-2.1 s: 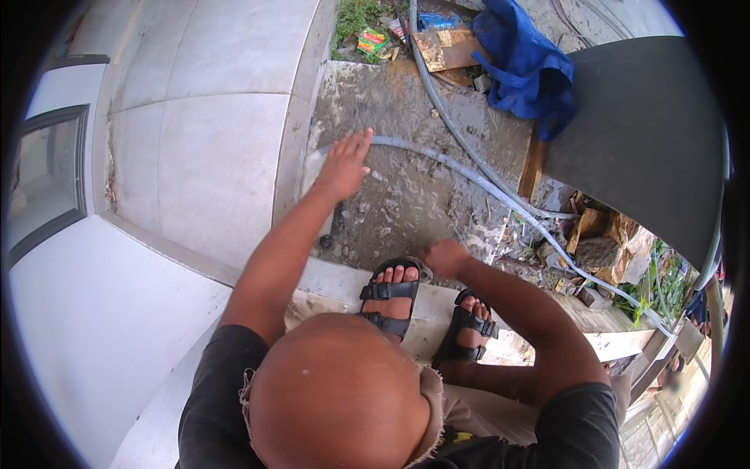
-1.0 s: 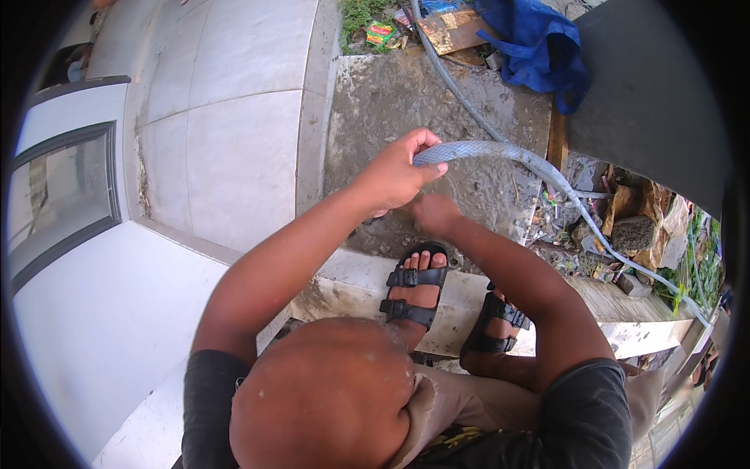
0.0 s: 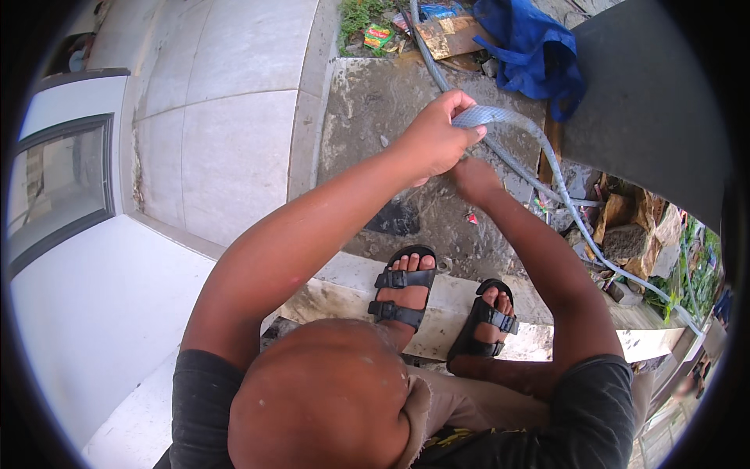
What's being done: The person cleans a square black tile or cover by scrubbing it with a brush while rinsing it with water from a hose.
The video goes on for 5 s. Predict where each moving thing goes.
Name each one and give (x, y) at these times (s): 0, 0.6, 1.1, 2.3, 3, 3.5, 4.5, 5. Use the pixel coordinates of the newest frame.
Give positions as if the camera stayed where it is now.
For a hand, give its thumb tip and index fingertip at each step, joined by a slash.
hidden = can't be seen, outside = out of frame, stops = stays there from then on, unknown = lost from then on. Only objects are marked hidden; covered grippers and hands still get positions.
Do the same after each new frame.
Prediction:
light blue-grey water hose: (483, 115) (535, 110) (546, 115) (532, 111) (548, 113) (523, 116) (481, 212) (454, 223)
left hand: (488, 134)/(482, 123) (541, 129)/(533, 113) (544, 134)/(536, 113) (538, 133)/(527, 113) (549, 133)/(537, 114) (527, 136)/(517, 119) (452, 201)/(458, 192) (446, 228)/(463, 212)
right hand: (459, 179)/(457, 176) (439, 162)/(439, 147) (431, 165)/(431, 142) (420, 163)/(419, 144) (419, 168)/(418, 149) (459, 160)/(457, 151) (497, 239)/(513, 231) (449, 247)/(456, 223)

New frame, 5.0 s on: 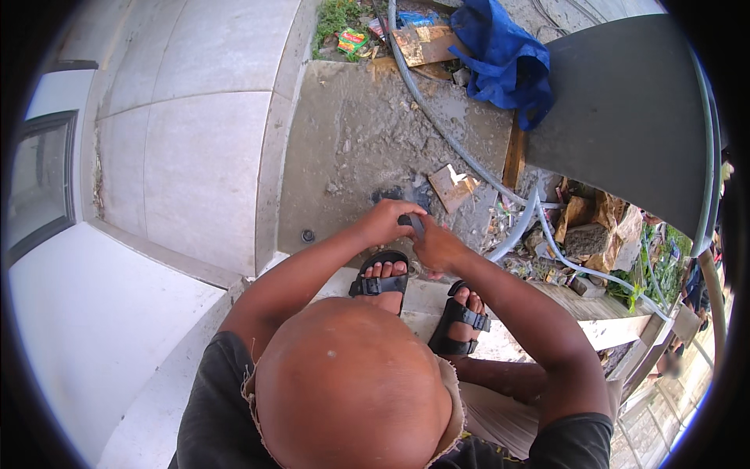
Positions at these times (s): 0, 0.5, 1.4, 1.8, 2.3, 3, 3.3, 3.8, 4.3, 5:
light blue-grey water hose: (418, 227) (457, 223) (461, 226) (462, 226) (468, 233) (466, 235) (462, 233) (454, 235) (457, 237) (451, 241)
left hand: (410, 233)/(426, 216) (391, 201)/(400, 183) (382, 186)/(391, 175) (386, 198)/(401, 187) (357, 161)/(357, 148) (362, 185)/(368, 176) (380, 210)/(397, 197) (374, 188)/(379, 178) (379, 189)/(380, 178) (392, 196)/(393, 191)
right hand: (415, 251)/(420, 228) (441, 227)/(433, 202) (440, 229)/(437, 205) (442, 232)/(437, 207) (449, 237)/(441, 210) (451, 240)/(440, 214) (445, 237)/(435, 212) (441, 239)/(429, 214) (445, 239)/(435, 213) (440, 245)/(431, 219)

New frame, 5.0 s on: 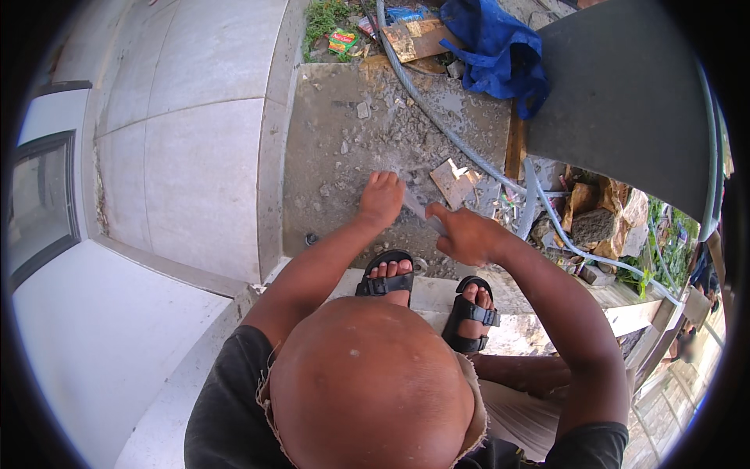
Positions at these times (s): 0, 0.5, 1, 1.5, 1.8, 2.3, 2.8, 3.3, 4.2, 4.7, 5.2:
light blue-grey water hose: (457, 237) (463, 240) (464, 237) (467, 242) (467, 243) (464, 249) (429, 225) (433, 195) (443, 193) (419, 224) (425, 240)
left hand: (397, 195)/(397, 189) (396, 192)/(399, 183) (401, 192)/(402, 182) (399, 192)/(401, 181) (396, 186)/(397, 176) (388, 185)/(390, 165) (370, 130)/(343, 111) (378, 132)/(362, 100) (365, 123)/(352, 104) (336, 190)/(323, 167) (336, 201)/(319, 177)
right hand: (447, 242)/(436, 215) (452, 245)/(441, 217) (452, 239)/(443, 210) (457, 245)/(449, 216) (456, 250)/(446, 218) (447, 254)/(439, 219) (420, 233)/(418, 198) (424, 208)/(423, 172) (430, 202)/(422, 173) (412, 233)/(398, 205) (415, 248)/(399, 219)

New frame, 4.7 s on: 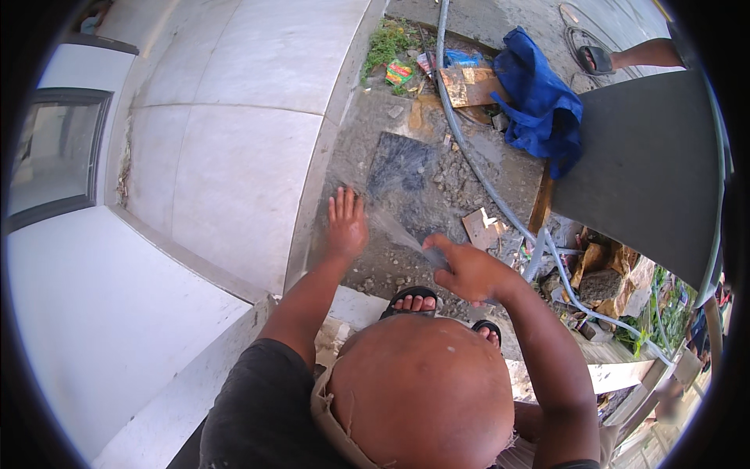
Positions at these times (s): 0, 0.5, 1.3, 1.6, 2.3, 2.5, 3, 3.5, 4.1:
light blue-grey water hose: (451, 267) (451, 282) (460, 297) (464, 294) (387, 264) (390, 257) (386, 280) (462, 300) (458, 293)
small black cap fitting: hidden hidden (334, 226) (334, 226) (343, 212) (349, 209) (347, 199) (238, 191) (222, 198)
left hand: (366, 218)/(358, 193) (365, 229)/(352, 202) (321, 252)/(325, 246) (340, 230)/(330, 234) (348, 217)/(346, 199) (353, 219)/(354, 195) (347, 205)/(341, 181) (242, 196)/(228, 194) (323, 265)/(329, 263)
right hand: (444, 274)/(434, 246) (441, 288)/(430, 258) (376, 291)/(365, 272) (382, 293)/(370, 275) (384, 272)/(378, 248) (388, 265)/(383, 240) (388, 289)/(377, 270) (370, 288)/(366, 263) (372, 307)/(360, 293)

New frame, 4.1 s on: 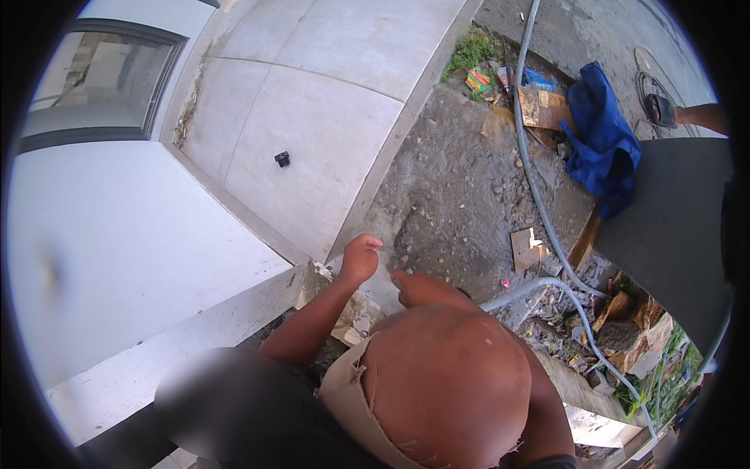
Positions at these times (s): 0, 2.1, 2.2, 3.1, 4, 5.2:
light blue-grey water hose: (492, 304) (501, 293) (505, 294) (513, 297) (533, 327) (587, 348)
left hand: (371, 245)/(377, 244) (382, 232)/(376, 235) (388, 232)/(382, 235) (436, 218)/(418, 192) (471, 247)/(473, 216) (535, 334)/(544, 321)
right hand: (409, 295)/(399, 280) (434, 245)/(439, 221) (438, 244)/(444, 221) (444, 243)/(453, 218) (483, 299)/(495, 280) (594, 371)/(593, 380)

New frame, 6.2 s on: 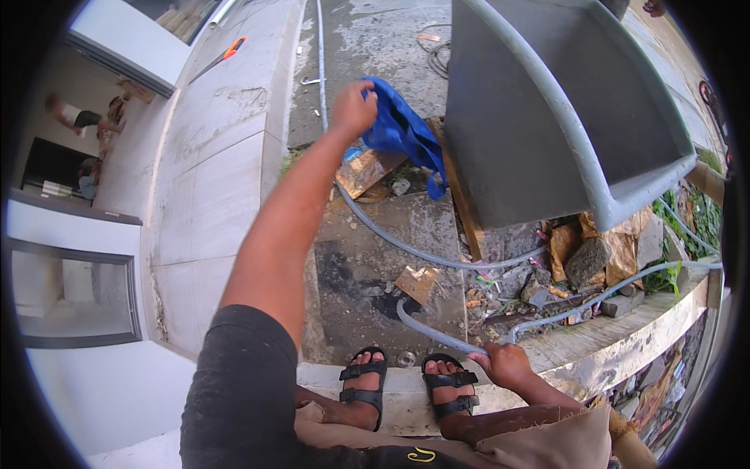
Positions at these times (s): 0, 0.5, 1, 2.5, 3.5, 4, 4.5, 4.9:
light blue-grey water hose: (451, 342) (450, 322) (445, 351) (383, 317) (377, 348) (406, 336) (415, 326) (401, 312)
blue fabric bag: (401, 131) (181, 137) (208, 244) stops
flat brown square scraper piece: (417, 284) (417, 284) (417, 284) (417, 284) (406, 298) (418, 267) (453, 324) (421, 209)
left hand: (374, 97)/(371, 91) (143, 135)/(123, 132) (238, 256)/(223, 250) (385, 320)/(387, 319) (381, 355)/(381, 354) (404, 344)/(406, 343) (413, 332)/(414, 331) (403, 320)/(403, 317)
right hand: (471, 358)/(490, 357) (477, 342)/(494, 341) (470, 373)/(488, 368) (455, 208)/(446, 198) (422, 307)/(421, 293) (438, 269)/(433, 262) (467, 312)/(461, 311) (441, 211)/(435, 209)

